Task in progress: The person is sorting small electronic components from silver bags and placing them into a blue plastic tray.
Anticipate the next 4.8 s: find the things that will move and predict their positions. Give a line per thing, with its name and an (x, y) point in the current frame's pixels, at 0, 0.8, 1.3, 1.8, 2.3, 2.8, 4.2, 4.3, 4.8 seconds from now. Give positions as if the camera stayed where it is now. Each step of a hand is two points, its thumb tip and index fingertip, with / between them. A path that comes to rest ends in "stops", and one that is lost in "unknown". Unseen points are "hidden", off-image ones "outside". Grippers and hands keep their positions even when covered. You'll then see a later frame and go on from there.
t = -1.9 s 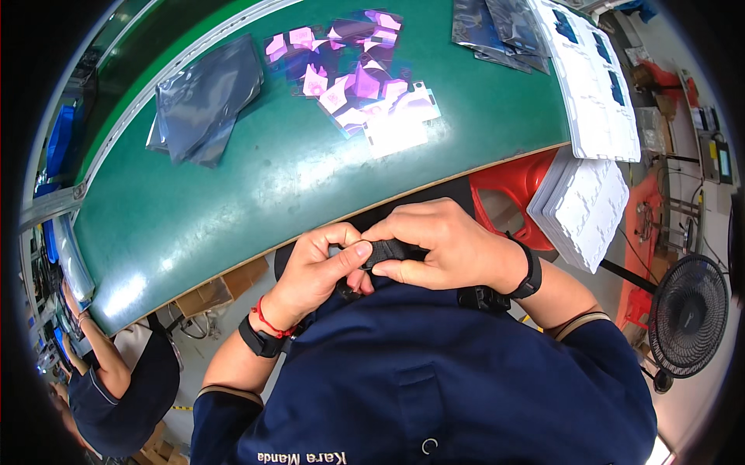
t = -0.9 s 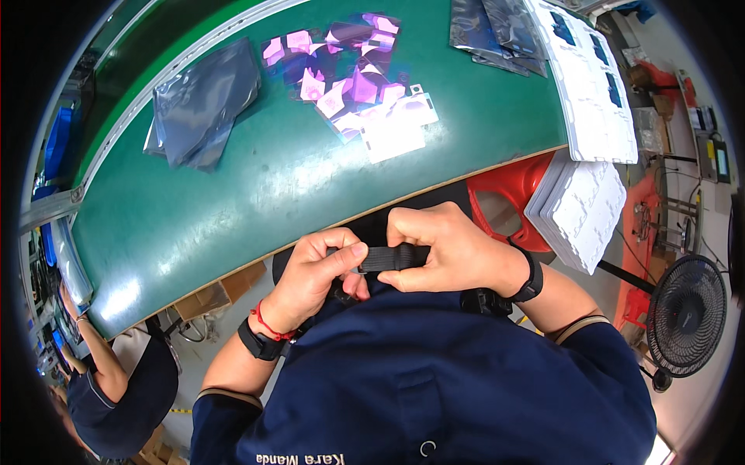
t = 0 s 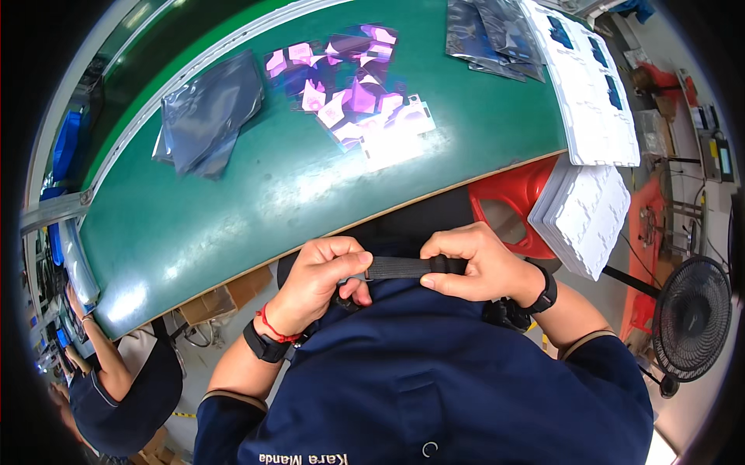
black webbing strap with plastic buckle: (398, 267) (390, 242) (398, 110) (332, 188) (353, 147) (371, 152) (440, 273) (442, 277) (457, 266)
left hand: (366, 252)/(360, 274) (365, 232)/(370, 251) (343, 270)/(347, 251) (273, 168)/(285, 167) (351, 155)/(351, 141) (396, 178)/(387, 182) (442, 297)/(433, 285) (454, 301)/(445, 288) (450, 286)/(428, 302)
right hand: (427, 282)/(431, 265) (403, 292)/(387, 261) (400, 118)/(392, 142) (328, 209)/(330, 216) (376, 142)/(353, 168) (413, 120)/(385, 142) (470, 271)/(480, 281) (465, 271)/(483, 280) (480, 261)/(501, 270)

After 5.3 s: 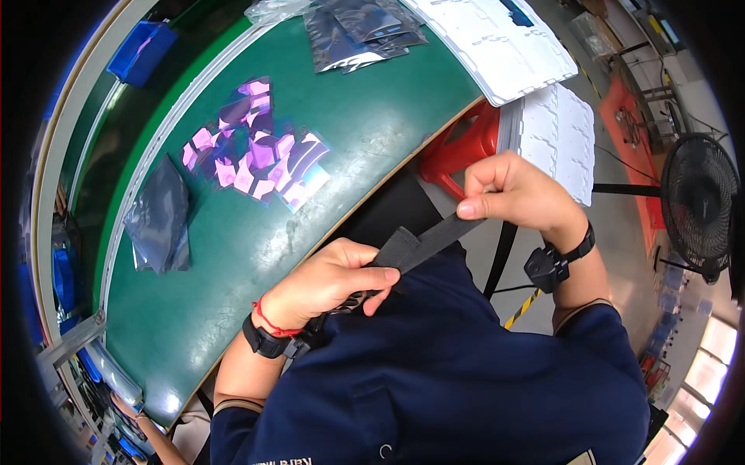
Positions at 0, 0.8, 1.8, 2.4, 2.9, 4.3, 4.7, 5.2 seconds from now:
black webbing strap with plastic buckle: (410, 249) (368, 217) (341, 232) (341, 239) (316, 253) (325, 257) (327, 248) (328, 247)
left hand: (399, 273)/(380, 300) (362, 231)/(374, 257) (329, 242)/(334, 243) (344, 244)/(357, 257) (342, 268)/(327, 229) (336, 270)/(317, 234) (328, 264)/(310, 239) (335, 266)/(316, 237)
right hand: (456, 212)/(487, 215) (388, 225)/(406, 229) (350, 226)/(339, 210) (352, 226)/(385, 229) (321, 245)/(360, 255) (340, 255)/(333, 233) (336, 237)/(341, 230) (339, 240)/(342, 238)

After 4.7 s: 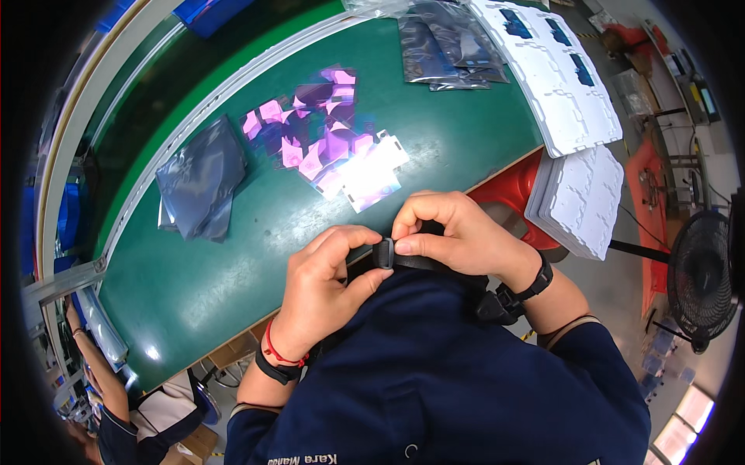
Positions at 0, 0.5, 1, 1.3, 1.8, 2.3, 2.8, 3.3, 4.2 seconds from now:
black webbing strap with plastic buckle: (385, 253) (384, 253) (379, 255) (379, 251) (376, 242) (370, 253) (383, 252) (397, 265) (383, 242)
left hand: (379, 269)/(370, 241) (385, 272)/(375, 241) (381, 262)/(368, 255) (374, 258)/(366, 254) (364, 249)/(355, 249) (388, 271)/(375, 248) (393, 266)/(390, 238) (409, 279)/(408, 252) (376, 253)/(371, 234)
right hand: (399, 245)/(403, 240) (398, 248)/(399, 247) (391, 245)/(394, 248) (388, 255)/(392, 248) (382, 258)/(378, 234) (386, 269)/(397, 251) (410, 247)/(414, 238) (418, 260)/(433, 252) (399, 245)/(386, 227)

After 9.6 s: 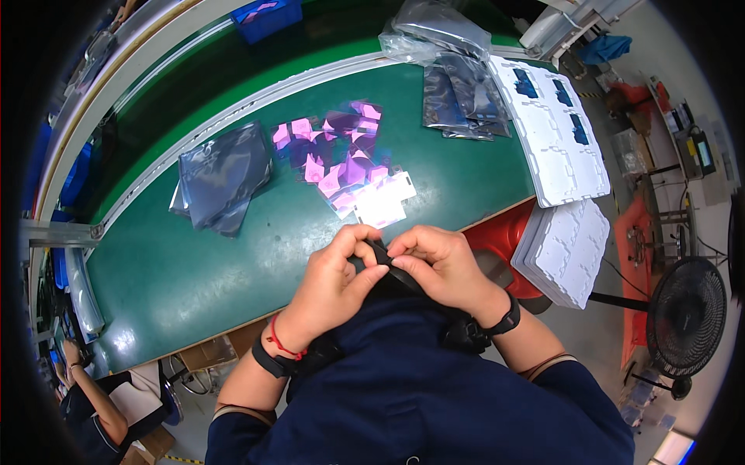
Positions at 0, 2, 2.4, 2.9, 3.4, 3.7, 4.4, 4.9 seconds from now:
black webbing strap with plastic buckle: (385, 258) (404, 261) (413, 277) (397, 276) (403, 295) (399, 285) (406, 258) (405, 258)
left hand: (377, 269)/(375, 255) (388, 271)/(393, 272) (404, 281)/(391, 280) (412, 292)/(405, 258) (410, 310)/(406, 283) (407, 299)/(408, 268) (387, 268)/(394, 246) (389, 253)/(395, 262)
right hand: (397, 260)/(395, 255) (415, 273)/(415, 273) (417, 272)/(414, 272) (414, 278)/(424, 273) (422, 297)/(425, 291) (409, 296)/(416, 290) (411, 278)/(404, 257) (414, 279)/(429, 267)

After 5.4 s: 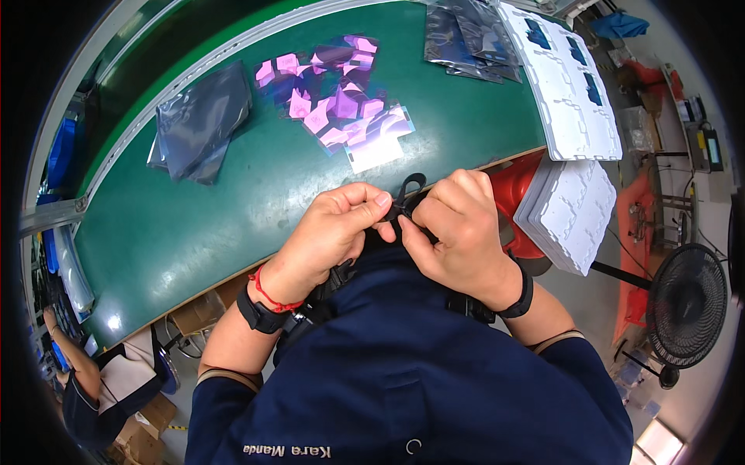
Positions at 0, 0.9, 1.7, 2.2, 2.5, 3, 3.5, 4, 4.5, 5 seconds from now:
black webbing strap with plastic buckle: (400, 203) (396, 209) (390, 211) (400, 204) (396, 205) (402, 228) (405, 217) (400, 217) (392, 215) (397, 219)
left hand: (386, 191)/(391, 211) (393, 221)/(394, 207) (386, 216)/(388, 189) (386, 218)/(408, 204) (386, 217)/(391, 208) (374, 232)/(387, 221) (386, 232)/(394, 215) (390, 238)/(399, 212) (379, 224)/(386, 207) (376, 227)/(389, 212)
right hand: (410, 220)/(427, 225) (410, 224)/(429, 208) (407, 221)/(411, 209) (409, 229)/(413, 217) (405, 231)/(412, 213) (398, 248)/(408, 224) (412, 226)/(403, 212) (406, 225)/(401, 207) (406, 228)/(402, 220) (401, 226)/(396, 220)

